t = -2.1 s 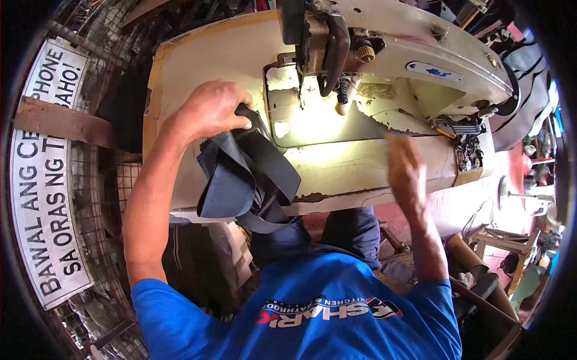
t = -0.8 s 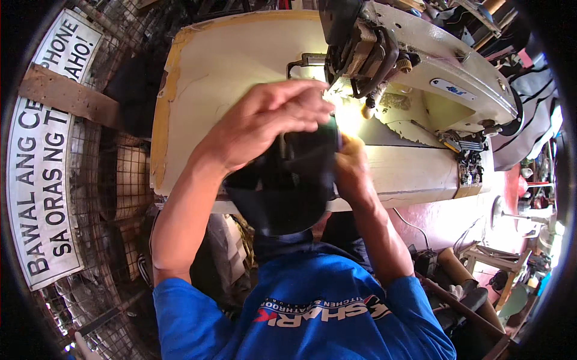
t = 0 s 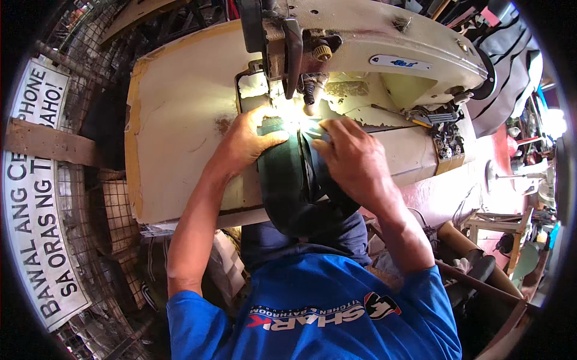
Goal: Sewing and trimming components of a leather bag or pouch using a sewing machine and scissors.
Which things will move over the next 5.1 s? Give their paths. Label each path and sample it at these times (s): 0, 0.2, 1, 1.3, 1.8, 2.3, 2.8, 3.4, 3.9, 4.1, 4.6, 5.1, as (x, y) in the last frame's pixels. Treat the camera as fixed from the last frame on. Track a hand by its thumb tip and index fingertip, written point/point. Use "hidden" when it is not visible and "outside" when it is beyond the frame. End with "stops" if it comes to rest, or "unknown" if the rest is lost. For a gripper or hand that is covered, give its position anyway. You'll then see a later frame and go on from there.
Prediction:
black leather bag piece with strap: (298, 184) (295, 187) (295, 186) (296, 186) (317, 193) (313, 191) (316, 195) (314, 192) (280, 195) (323, 218) (485, 203) (512, 195)
purple thread snips: (316, 133) hidden hidden hidden (311, 134) hidden hidden (388, 119) (402, 130) stops
left hand: (288, 137)/(285, 118) (287, 137)/(283, 119) (282, 133)/(280, 118) (283, 135)/(280, 117) (299, 126)/(303, 120) (268, 129)/(262, 127) (269, 137)/(268, 135) (273, 151)/(260, 127) (219, 154)/(221, 138) (302, 211)/(304, 193) (482, 221)/(490, 205) (531, 196)/(534, 185)
right hand: (321, 141)/(329, 129) (306, 143)/(318, 129) (301, 137)/(316, 129) (310, 137)/(322, 133) (303, 139)/(313, 127) (292, 147)/(302, 136) (288, 142)/(297, 139) (376, 125)/(382, 112) (438, 174)/(432, 169) (437, 184)/(429, 171) (486, 240)/(463, 211) (490, 215)/(498, 207)

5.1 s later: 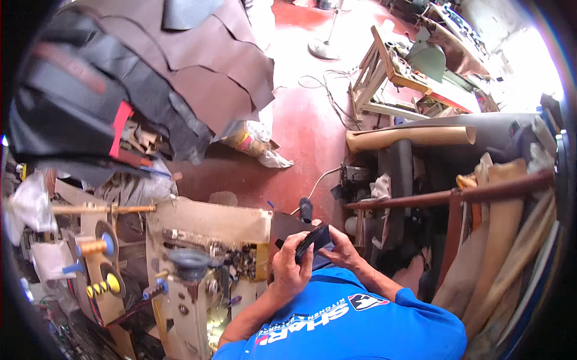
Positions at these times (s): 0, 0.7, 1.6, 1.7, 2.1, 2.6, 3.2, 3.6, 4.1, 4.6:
black leather bag piece with strap: (305, 241) (313, 42) outside outside outside outside outside outside (430, 2) (459, 20)
left hand: (312, 246)/(303, 234) (296, 36)/(294, 33) outside outside outside outside outside outside (433, 11)/(434, 11) (458, 27)/(460, 30)
right hand: (317, 249)/(318, 229) (338, 51)/(338, 48) outside outside outside outside outside outside outside (462, 13)/(466, 17)

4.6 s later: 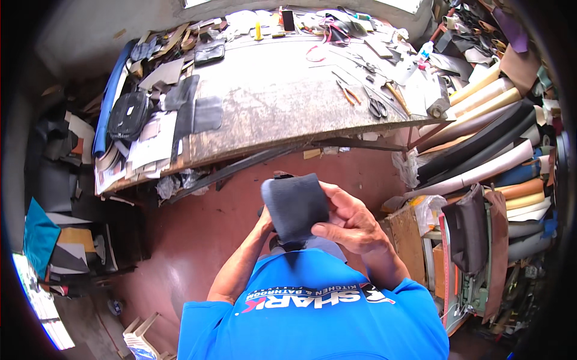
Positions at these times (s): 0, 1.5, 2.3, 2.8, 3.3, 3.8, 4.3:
black leather bag piece with strap: (294, 209) (284, 108) (284, 107) (283, 97) (285, 103) (279, 101) (274, 99)
left hand: (307, 204)/(308, 188) (254, 96)/(247, 98) (286, 109)/(281, 113) (281, 98)/(279, 92) (284, 115)/(283, 101) (273, 111)/(271, 98) (261, 102)/(257, 92)
right hand: (318, 231)/(308, 183) (331, 98)/(328, 104) (298, 118)/(299, 114) (295, 102)/(296, 100) (298, 108)/(296, 106) (293, 94)/(292, 92) (292, 96)/(292, 93)

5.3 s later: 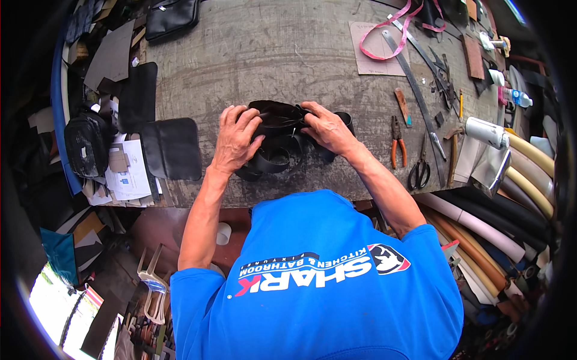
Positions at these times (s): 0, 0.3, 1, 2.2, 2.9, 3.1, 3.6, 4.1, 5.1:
black leather bag piece with strap: (281, 133) (281, 138) (279, 137) (318, 200) (336, 234) (338, 235) (341, 220) (342, 206) (333, 199)
left hand: (262, 137)/(259, 120) (266, 143)/(254, 133) (270, 139)/(265, 120) (303, 196)/(304, 185) (324, 239)/(342, 228) (326, 238)/(347, 228) (326, 233)/(345, 223) (327, 226)/(344, 213) (329, 239)/(342, 226)
right hand: (307, 130)/(310, 121) (306, 132)/(308, 125) (299, 126)/(302, 118) (342, 194)/(341, 181) (343, 246)/(344, 225) (343, 242)/(347, 221) (348, 233)/(349, 214) (351, 224)/(360, 211) (356, 225)/(349, 212)

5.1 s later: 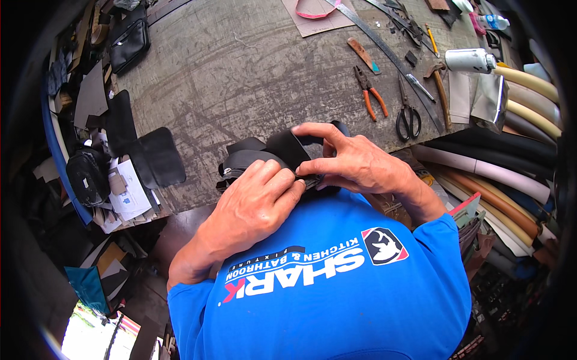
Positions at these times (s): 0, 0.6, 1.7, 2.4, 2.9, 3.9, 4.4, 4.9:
black leather bag piece with strap: (284, 157) (296, 175) (286, 160) (273, 152) (256, 146) (269, 161) (272, 158) (264, 151)
large black-handled scissors: (407, 112) (407, 112) (407, 112) (407, 112) (407, 112) (337, 136) (330, 131) (385, 99)
left hand: (290, 202)/(299, 184) (281, 189)/(288, 174) (251, 164)/(246, 135) (215, 128)/(220, 116) (204, 119)/(209, 111) (266, 134)/(269, 121) (267, 134)/(266, 121) (258, 124)/(262, 115)
right hand: (325, 183)/(306, 168) (317, 184)/(314, 168) (334, 170)/(329, 160) (317, 156)/(316, 147) (302, 149)/(297, 134) (339, 199)/(358, 117) (333, 188)/(356, 115) (369, 116)/(384, 105)

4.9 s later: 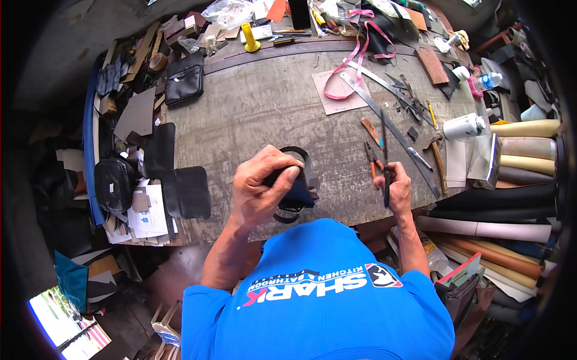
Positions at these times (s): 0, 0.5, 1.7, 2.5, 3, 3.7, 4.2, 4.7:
black leather bag piece with strap: (296, 189) (264, 179) (222, 181) (271, 179) (280, 180) (280, 179) stops
large black-handled scissors: (386, 166) (396, 174) (396, 174) (396, 174) (396, 174) (393, 169) (370, 206) (366, 215)
left hand: (295, 171)/(298, 165) (206, 185)/(207, 159) (127, 158)/(131, 152) (323, 179)/(326, 169) (336, 185)/(336, 183) (338, 188)/(338, 187) (334, 183)/(334, 184) (336, 182)/(334, 185)
right hand: (372, 181)/(385, 173) (315, 197)/(312, 174) (341, 195)/(342, 187) (331, 185)/(334, 175) (341, 187)/(342, 185) (396, 189)/(405, 174) (373, 224)/(370, 218) (363, 232)/(368, 223)

